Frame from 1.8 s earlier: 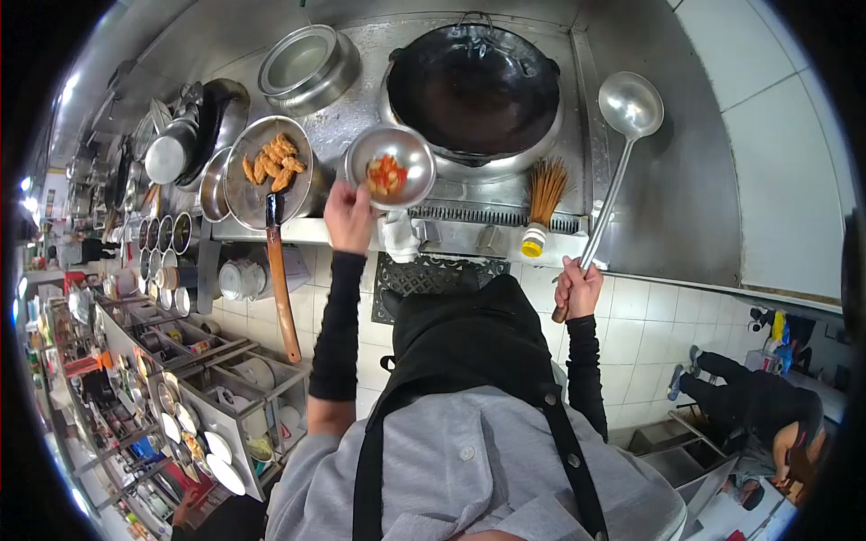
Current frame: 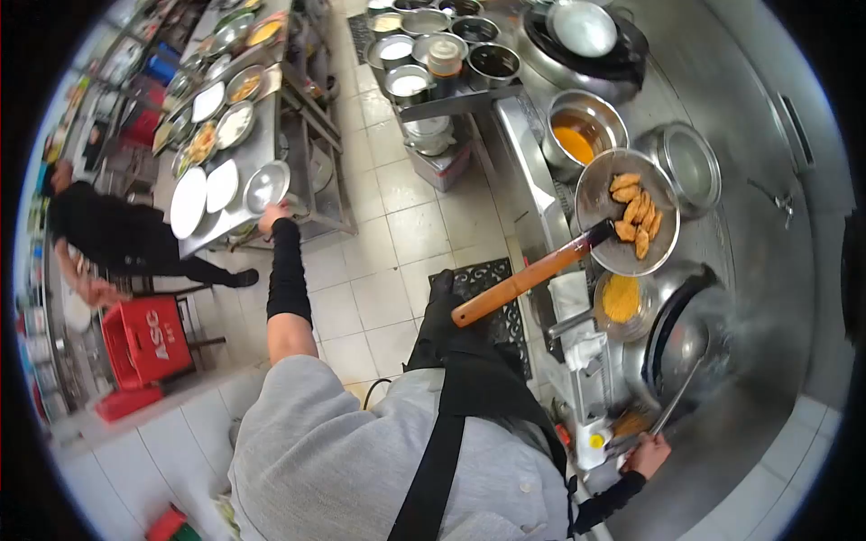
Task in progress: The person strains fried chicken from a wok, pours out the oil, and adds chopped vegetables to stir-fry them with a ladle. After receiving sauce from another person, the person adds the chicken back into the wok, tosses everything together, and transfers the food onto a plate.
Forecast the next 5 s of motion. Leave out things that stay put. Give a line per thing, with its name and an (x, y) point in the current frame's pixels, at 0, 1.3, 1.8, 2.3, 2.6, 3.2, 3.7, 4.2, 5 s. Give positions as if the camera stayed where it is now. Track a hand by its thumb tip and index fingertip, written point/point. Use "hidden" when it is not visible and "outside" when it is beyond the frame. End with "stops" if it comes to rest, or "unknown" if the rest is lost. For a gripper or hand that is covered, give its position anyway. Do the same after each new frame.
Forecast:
long steel ladle: (681, 390) (682, 411) (689, 404) (689, 426) (684, 417) (696, 405) (680, 407) (690, 401) (682, 419)
small steel bowl: (267, 187) (365, 309) stops
left hand: (280, 204)/(279, 214) (460, 351)/(459, 352) (643, 506)/(646, 512) outside (650, 524)/(662, 532) (523, 364)/(518, 360) (464, 350)/(460, 348) (474, 342)/(469, 342) (471, 349)/(466, 350)
right hand: (644, 435)/(643, 431) (648, 436)/(647, 434) (644, 444)/(646, 439) (651, 440)/(649, 439) (641, 457)/(645, 455) (663, 426)/(661, 424) (642, 436)/(640, 434) (654, 431)/(651, 429) (644, 438)/(641, 440)

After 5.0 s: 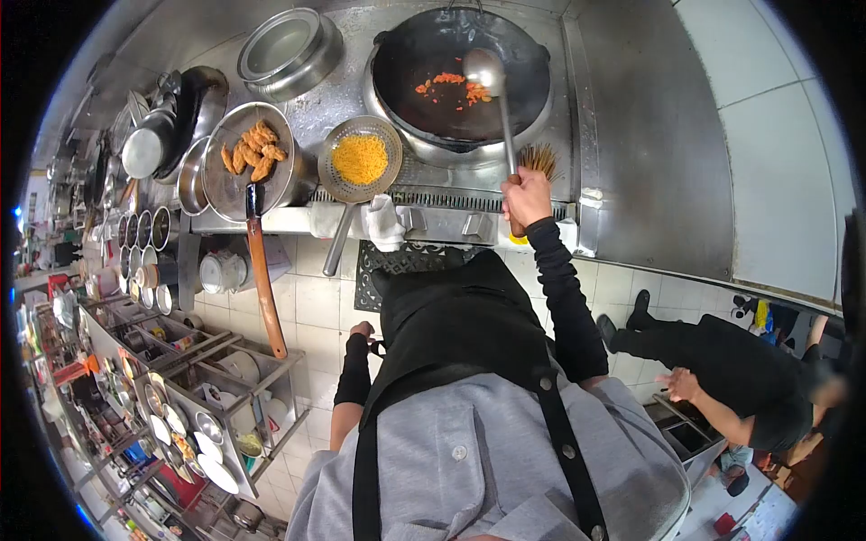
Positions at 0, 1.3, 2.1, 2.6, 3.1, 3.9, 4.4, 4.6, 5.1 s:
long steel ladle: (505, 119) (449, 130) (452, 138) (516, 112) (485, 144) (467, 133) (530, 112) (516, 124) (498, 138)
right hand: (508, 186)/(511, 192) (470, 209)/(472, 209) (493, 231)/(497, 227) (511, 174)/(512, 173) (519, 228)/(521, 216) (502, 218)/(504, 209) (532, 193)/(536, 188) (519, 190)/(520, 191) (538, 220)/(537, 196)

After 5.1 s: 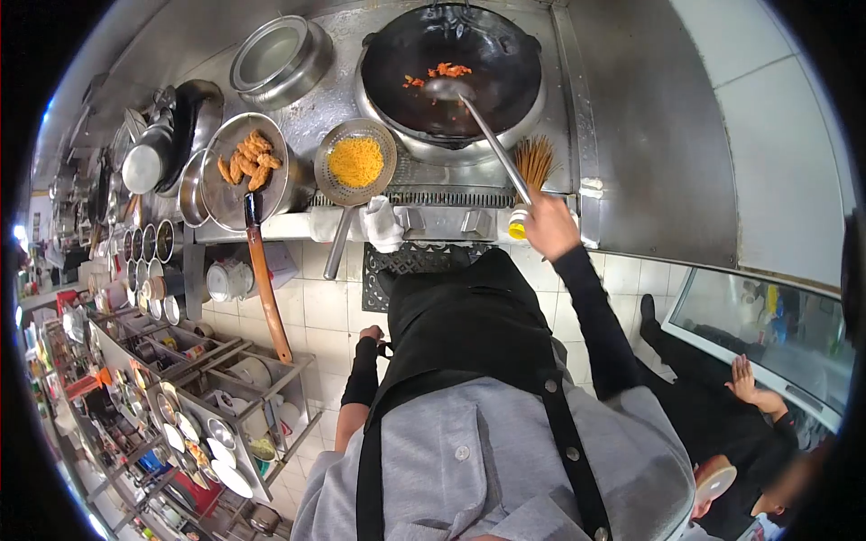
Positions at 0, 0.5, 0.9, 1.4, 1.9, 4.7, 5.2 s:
long steel ladle: (487, 133) (514, 109) (526, 118) (544, 134) (543, 284) (545, 312) (521, 214)
left hand: (380, 331)/(382, 333) (369, 327)/(375, 329) (368, 326)/(372, 329) (372, 295)/(370, 297) (412, 263)/(410, 267) unknown
right hand: (533, 213)/(531, 189) (526, 193)/(521, 179) (522, 196)/(521, 186) (523, 222)/(531, 229) (501, 334)/(500, 346) (499, 366)/(502, 388) (492, 296)/(499, 310)

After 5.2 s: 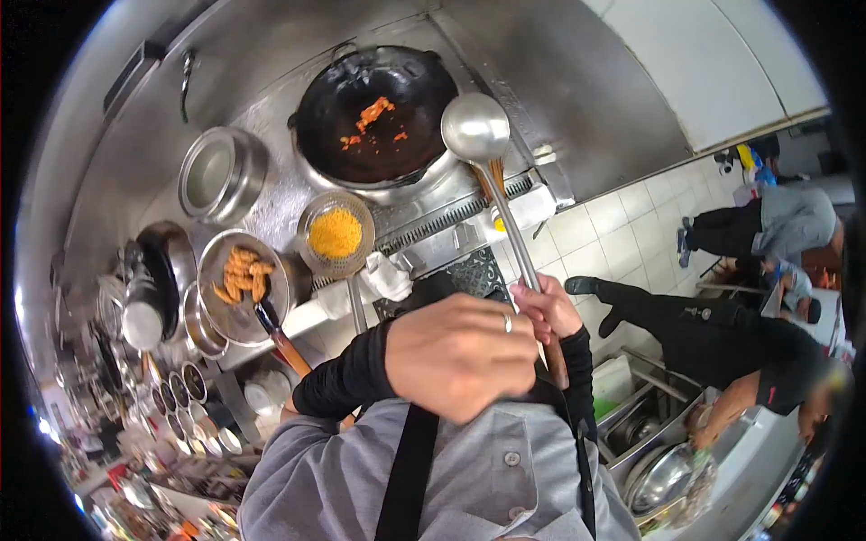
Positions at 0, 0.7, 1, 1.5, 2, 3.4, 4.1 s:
long steel ladle: (503, 210) (495, 210) (535, 250) (603, 324) (614, 389) (631, 411) (640, 412)
left hand: (499, 377)/(507, 379) (480, 332)/(500, 333) (517, 322)/(543, 328) (569, 349)/(573, 370) (585, 389)/(589, 403) (587, 418)/(588, 430) (591, 407)/(596, 421)
right hand: (515, 286)/(525, 294) (511, 273)/(523, 284) (544, 323)/(554, 329) (571, 416)/(577, 429) (574, 437)/(570, 450) (593, 447)/(587, 464) (602, 451)/(594, 461)

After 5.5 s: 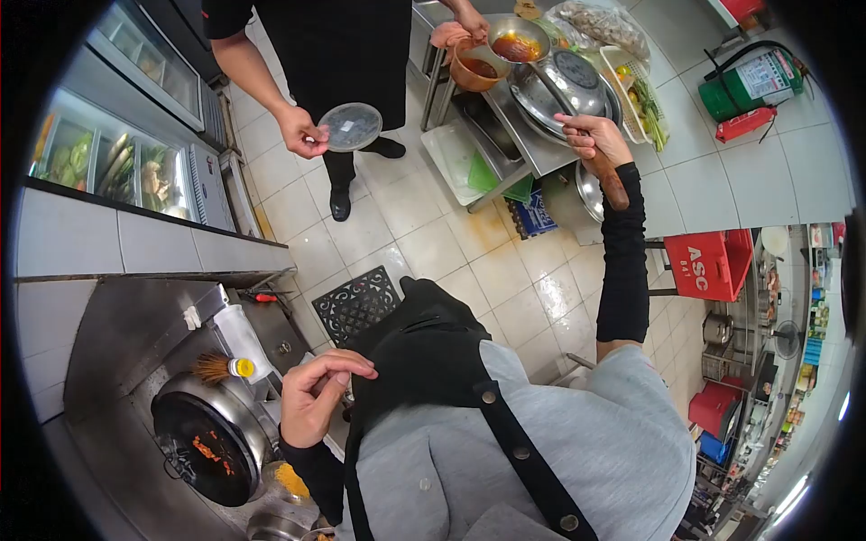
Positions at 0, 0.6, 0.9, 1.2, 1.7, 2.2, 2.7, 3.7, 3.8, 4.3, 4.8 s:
long steel ladle: (549, 88) (543, 85) (545, 86) (541, 88) (247, 364) (198, 460) (211, 466) (205, 473) (205, 478) (200, 462) (184, 444)
left hand: (348, 373)/(365, 372) (358, 373)/(377, 371) (361, 373)/(379, 371) (369, 376)/(386, 371) (332, 466)/(347, 462) (336, 504)/(330, 499) (313, 376)/(311, 367) (310, 386)/(320, 376) (316, 408)/(325, 397) (272, 498)/(271, 481) (286, 525)/(282, 513)
right hand: (567, 117)/(557, 118) (552, 122)/(556, 124) (562, 111)/(548, 110) (573, 127)/(552, 115) (364, 395)/(347, 381) (207, 443)/(202, 443) (218, 441)/(206, 450) (207, 446)/(198, 457) (205, 446)/(198, 456) (211, 445)/(206, 445) (199, 406)/(184, 424)

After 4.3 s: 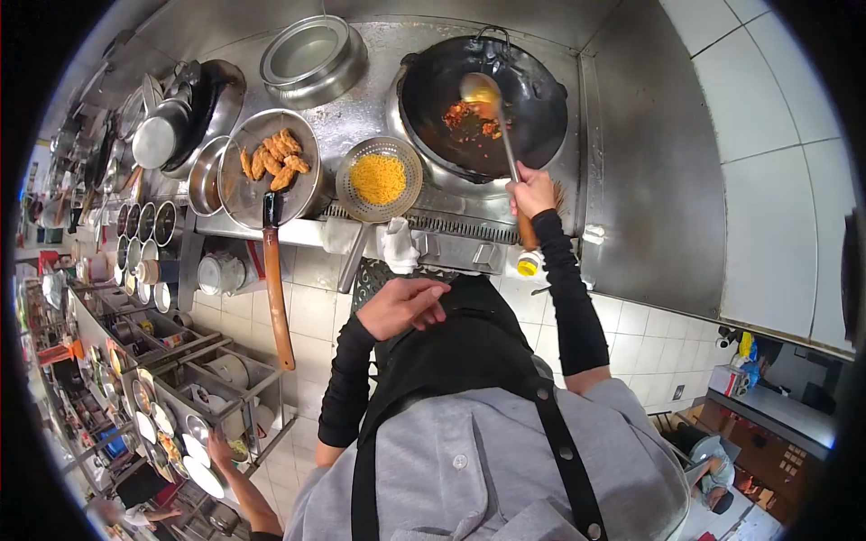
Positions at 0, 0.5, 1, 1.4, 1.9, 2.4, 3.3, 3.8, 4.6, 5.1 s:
long steel ladle: (505, 138) (542, 156) (526, 177) (492, 143) (482, 144) (483, 140) (512, 137) (520, 142) (508, 141) (529, 152)
large mesh strainer with wooden handle: (272, 195) (272, 195) (272, 195) (272, 195) (272, 195) (272, 195) (272, 195) (272, 195) (278, 212) (286, 181)
left hand: (437, 289)/(449, 291) (410, 322)/(419, 307) (430, 302)/(440, 286) (429, 299)/(439, 283) (389, 291)/(404, 281) (369, 273)/(382, 263) (288, 306)/(298, 297) (493, 464)/(555, 469) (332, 349)/(318, 324) (357, 367)/(330, 331)
right hand: (512, 188)/(512, 169) (558, 232)/(562, 197) (562, 250)/(556, 211) (507, 197)/(505, 165) (498, 198)/(497, 169) (492, 187)/(495, 158) (513, 181)/(520, 150) (520, 192)/(528, 162) (525, 196)/(520, 178) (528, 192)/(525, 174)

